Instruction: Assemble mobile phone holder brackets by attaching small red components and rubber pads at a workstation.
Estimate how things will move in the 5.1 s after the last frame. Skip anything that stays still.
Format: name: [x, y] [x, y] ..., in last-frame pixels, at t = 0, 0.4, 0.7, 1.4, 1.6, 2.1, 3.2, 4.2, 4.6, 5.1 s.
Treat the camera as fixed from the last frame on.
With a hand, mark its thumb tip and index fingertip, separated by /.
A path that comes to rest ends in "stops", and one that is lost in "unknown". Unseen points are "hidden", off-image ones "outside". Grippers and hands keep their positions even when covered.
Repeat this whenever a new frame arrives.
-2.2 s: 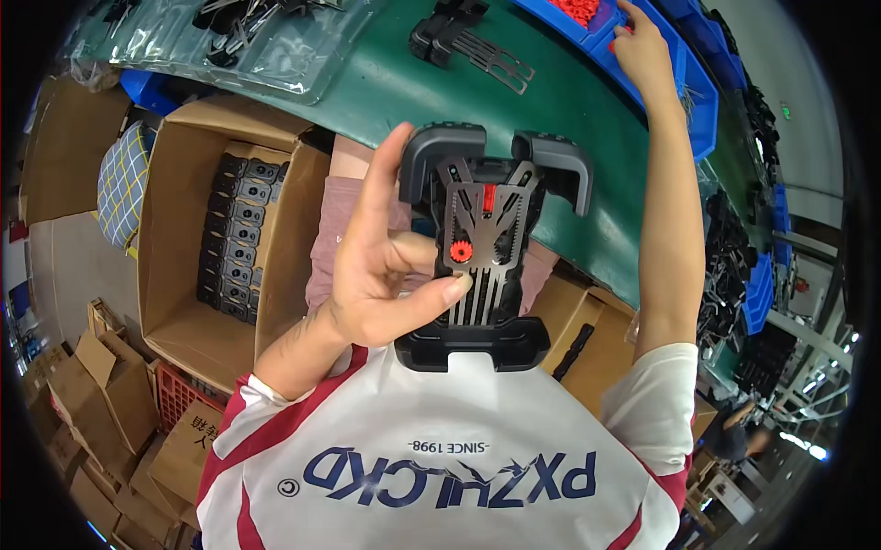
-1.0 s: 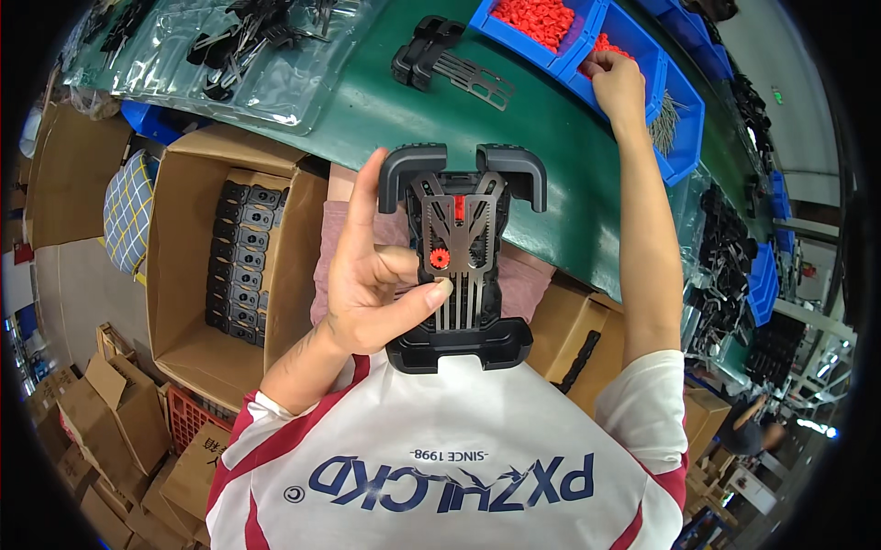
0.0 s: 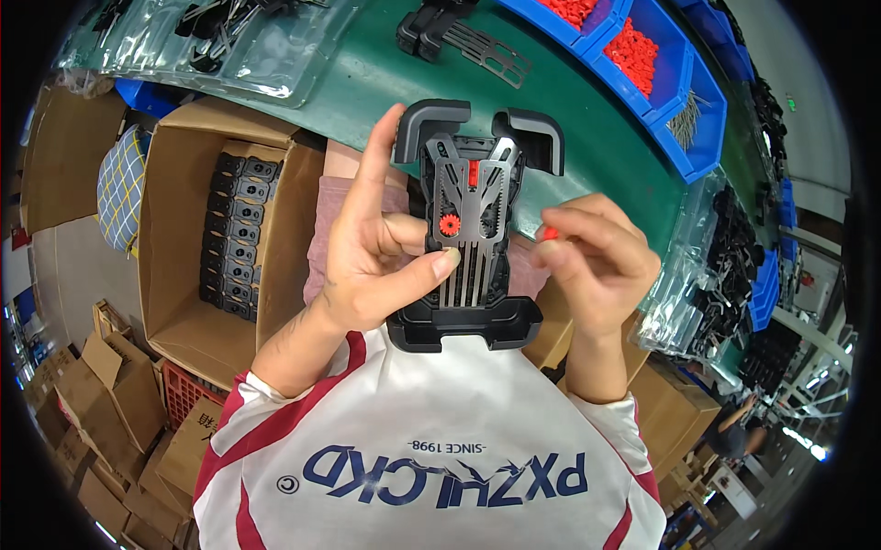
black phone holder assembly with metal plate: [470, 238] [478, 237] [478, 244] [490, 251] [455, 233] [441, 239] [472, 200] [469, 198] [462, 193] [468, 198]
small red gear: [549, 235] [497, 240] [499, 246] [508, 250] [477, 231] [462, 239] [490, 195] stops
thin metal spring: hidden hidden hidden hidden hidden hidden hidden [529, 259] [569, 260] [498, 247]
right hand: [531, 246]/[541, 220] [490, 257]/[500, 234] [492, 261]/[505, 239] [515, 264]/[534, 248] [695, 122]/[697, 109] [678, 121]/[677, 122] [612, 222]/[619, 173] [486, 258]/[481, 240] [534, 260]/[557, 217] [500, 253]/[511, 212]

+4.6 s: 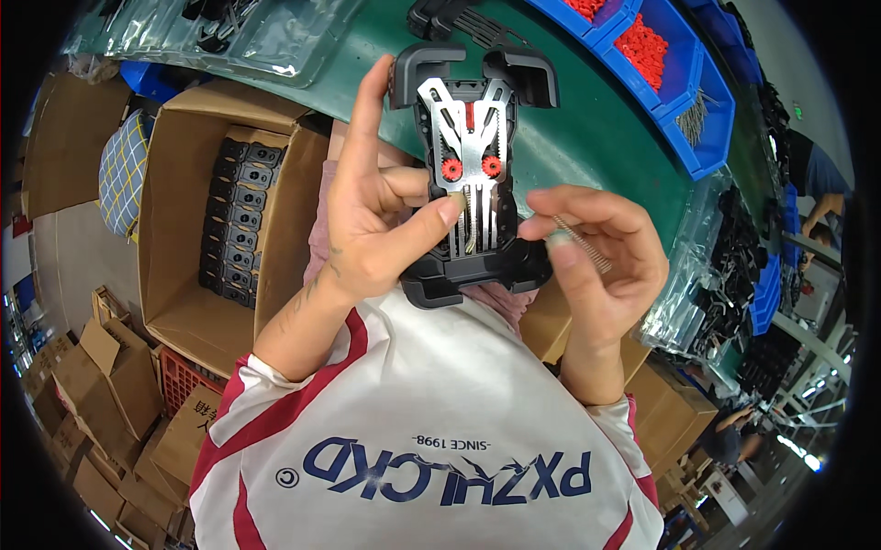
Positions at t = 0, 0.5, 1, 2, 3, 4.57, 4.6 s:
black phone holder assembly with metal plate: [471, 173] [477, 179] [471, 178] [500, 146] [545, 184] [514, 230] [514, 232]
small red gear: [491, 166] [496, 172] [491, 168] [513, 141] [561, 170] hidden hidden
thin metal spring: [581, 243] [507, 230] [483, 219] hidden hidden hidden hidden
left hand: [445, 211]/[377, 76] [451, 210]/[381, 75] [452, 206]/[374, 79] [498, 173]/[473, 107] [546, 202]/[532, 157] [479, 240]/[482, 187] [483, 240]/[488, 182]
right hand: [544, 242]/[570, 198] [508, 236]/[522, 193] [497, 245]/[493, 203] [547, 349]/[548, 346] [496, 333]/[506, 338] [495, 242]/[577, 181] [496, 242]/[571, 181]

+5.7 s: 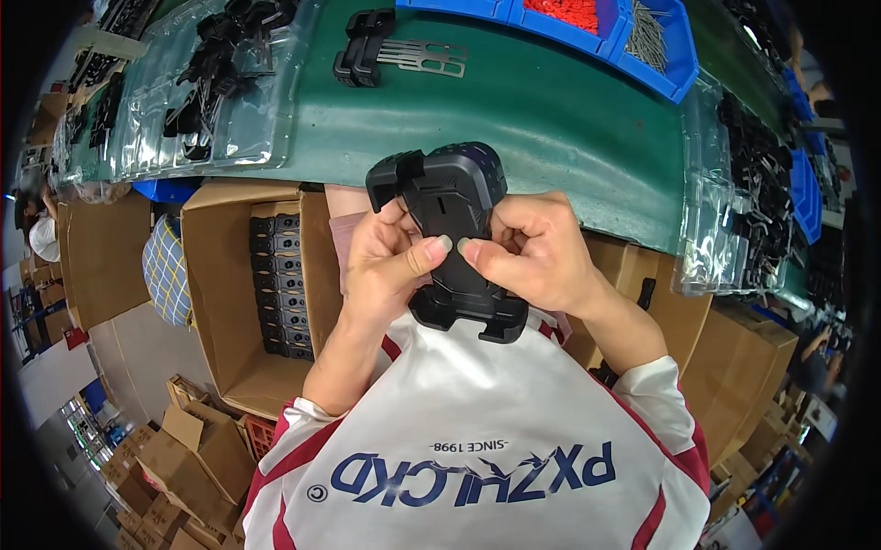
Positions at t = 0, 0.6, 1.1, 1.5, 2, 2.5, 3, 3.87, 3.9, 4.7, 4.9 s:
black phone holder assembly with metal plate: [452, 236] [514, 238] [460, 183] [410, 211] [319, 188] outside hidden hidden hidden hidden hidden
black plastic holder cover: [452, 227] [514, 217] [460, 211] [424, 208] [324, 175] outside hidden hidden hidden hidden hidden
black plastic holder base plate: hidden hidden hidden hidden hidden hidden hidden [337, 318] [336, 319] [270, 271] [312, 258]
left hand: [440, 243]/[435, 189] [518, 238]/[498, 185] [512, 208]/[433, 108] [468, 230]/[419, 125] [356, 164]/[280, 97] [378, 185]/[365, 99] [260, 243]/[259, 224] [336, 322]/[336, 316] [336, 322]/[337, 315] [262, 277]/[265, 257] [286, 260]/[306, 227]
right hand: [474, 249]/[508, 259] [495, 239]/[525, 198] [508, 186]/[525, 105] [462, 193]/[447, 114] [412, 322]/[458, 170] [745, 46]/[708, 22] outside outside outside [549, 76]/[538, 71] [493, 115]/[482, 107]

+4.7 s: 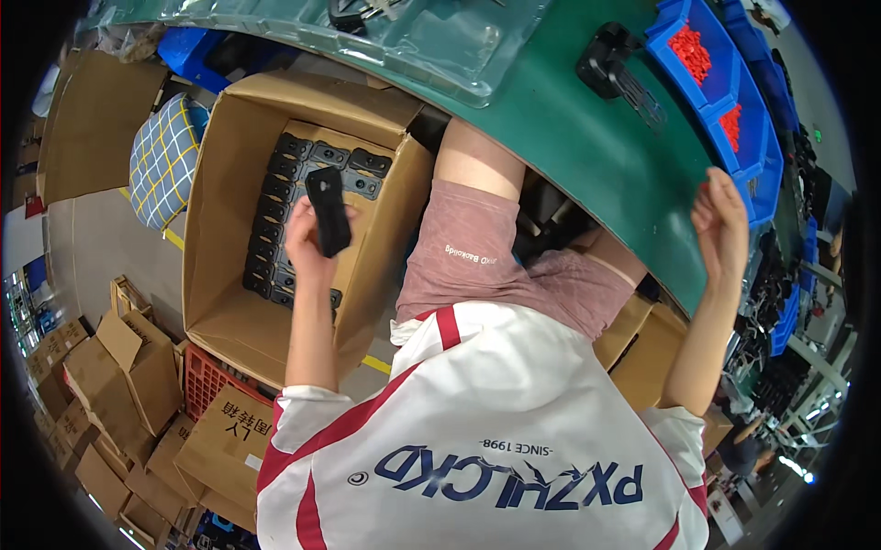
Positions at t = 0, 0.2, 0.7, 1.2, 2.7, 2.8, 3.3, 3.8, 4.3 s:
black plastic holder base plate: [328, 210] [448, 228] [641, 267] [660, 277] [656, 277] [653, 275] [575, 110] [485, 2] [655, 271]
small red button: hidden [674, 196] [673, 228] [670, 258] [672, 258] [667, 256] [585, 75] outside [674, 253]
black corner clamp with toothed metal arm: hidden hidden hidden hidden [682, 264] [684, 263] [623, 74] [672, 179] [693, 267]
left hand: [315, 214]/[325, 191] [416, 218]/[449, 188] [636, 292]/[649, 252] [661, 293]/[669, 260] [657, 261]/[651, 237] [656, 264]/[649, 236] [594, 116]/[576, 93] outside [661, 277]/[658, 248]
right hand: [714, 183]/[706, 171] [687, 196]/[677, 181] [653, 264]/[660, 250] [752, 318]/[760, 311] [696, 276]/[705, 241] [696, 274]/[705, 232] [714, 281]/[706, 226] [705, 279]/[692, 229] [677, 291]/[695, 253]

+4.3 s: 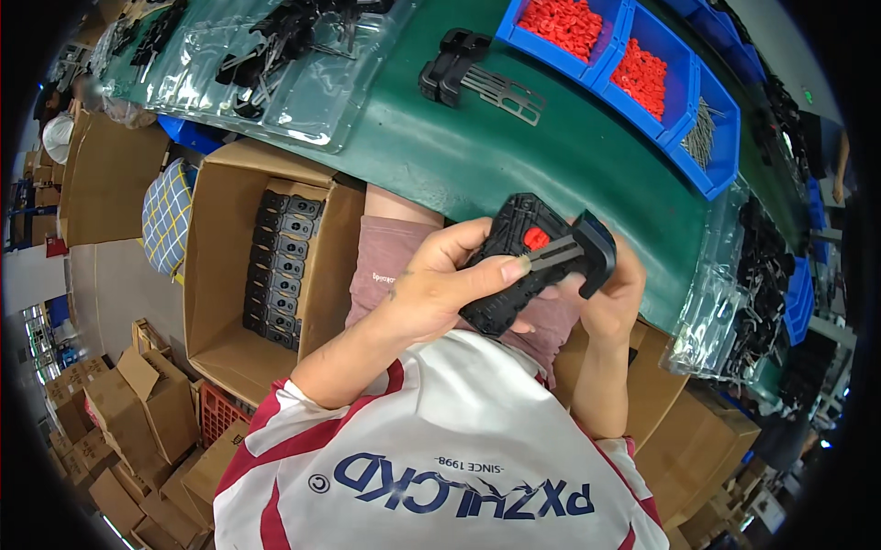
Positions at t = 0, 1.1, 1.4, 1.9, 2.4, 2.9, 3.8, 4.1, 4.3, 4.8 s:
black plastic holder base plate: [512, 264] [522, 291] [520, 282] [494, 283] [439, 243] [435, 223] [475, 214] [475, 213] [476, 216] [480, 220]
small red button: [535, 239] [548, 268] [541, 261] [514, 254] [443, 207] [433, 188] [474, 169] [476, 171] [475, 173] [478, 180]
black corner clamp with toothed metal arm: [575, 252] [577, 283] [572, 278] [548, 259] [472, 191] [460, 168] [510, 140] [512, 139] [514, 139] [520, 147]
black corner clamp with toothed metal arm: hidden [548, 242] [541, 236] [502, 226] [419, 186] [408, 167] [441, 142] [438, 141] [435, 142] [437, 149]
black wide clamp with slotted metal plate: [472, 82] [472, 82] [472, 82] [472, 82] [450, 85] [536, 139] [477, 250] [477, 252] stops
left hand: [509, 268]/[521, 240] [509, 298]/[524, 270] [517, 292]/[518, 265] [495, 264]/[486, 272] [434, 220]/[428, 247] [424, 201]/[426, 225] [453, 229]/[470, 202] [464, 258]/[471, 207] [470, 260]/[472, 207] [471, 257]/[474, 215]
right hand: [564, 285]/[578, 235] [565, 246]/[562, 199] [557, 246]/[552, 180] [510, 227]/[487, 168] [444, 90]/[459, 67] [542, 197]/[562, 165] [501, 311]/[506, 302] [499, 313]/[504, 304] [500, 315]/[503, 307] [506, 317]/[503, 316]

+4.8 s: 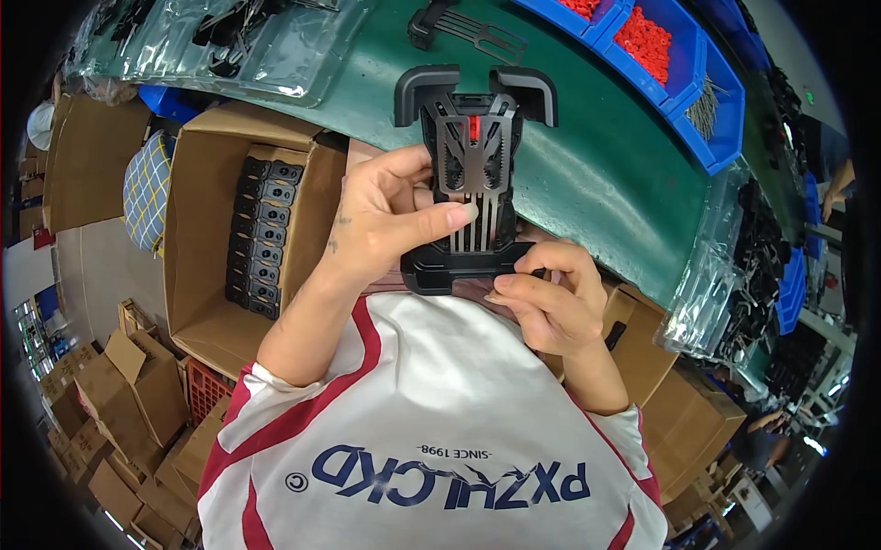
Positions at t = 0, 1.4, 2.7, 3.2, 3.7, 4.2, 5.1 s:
black plastic holder base plate: [474, 173] [510, 214] [512, 227] [513, 215] [491, 209] [478, 216] [507, 242]
small red button: [474, 129] [526, 171] [529, 189] [527, 176] [501, 170] [482, 173] [527, 204]
black corner clamp with toothed metal arm: [522, 95] [563, 161] [553, 183] [549, 170] [525, 161] [516, 158] [566, 212]
black corner clamp with toothed metal arm: [428, 94] [500, 138] [520, 152] [520, 141] [490, 132] [456, 139] [504, 168]
black wide clamp with slotted metal plate: [471, 216] [615, 290] [590, 309] [592, 304] [592, 301] [665, 279] [670, 162]
left hand: [463, 214]/[467, 168] [513, 185]/[511, 201] [521, 194]/[528, 205] [518, 180]/[528, 191] [490, 173]/[503, 184] [470, 189]/[482, 191] [505, 214]/[498, 231]
right hand: [500, 284]/[497, 281] [619, 301]/[618, 283] [611, 306]/[606, 299] [613, 303]/[606, 297] [615, 300]/[605, 295] [656, 298]/[683, 301] [528, 153]/[510, 134]

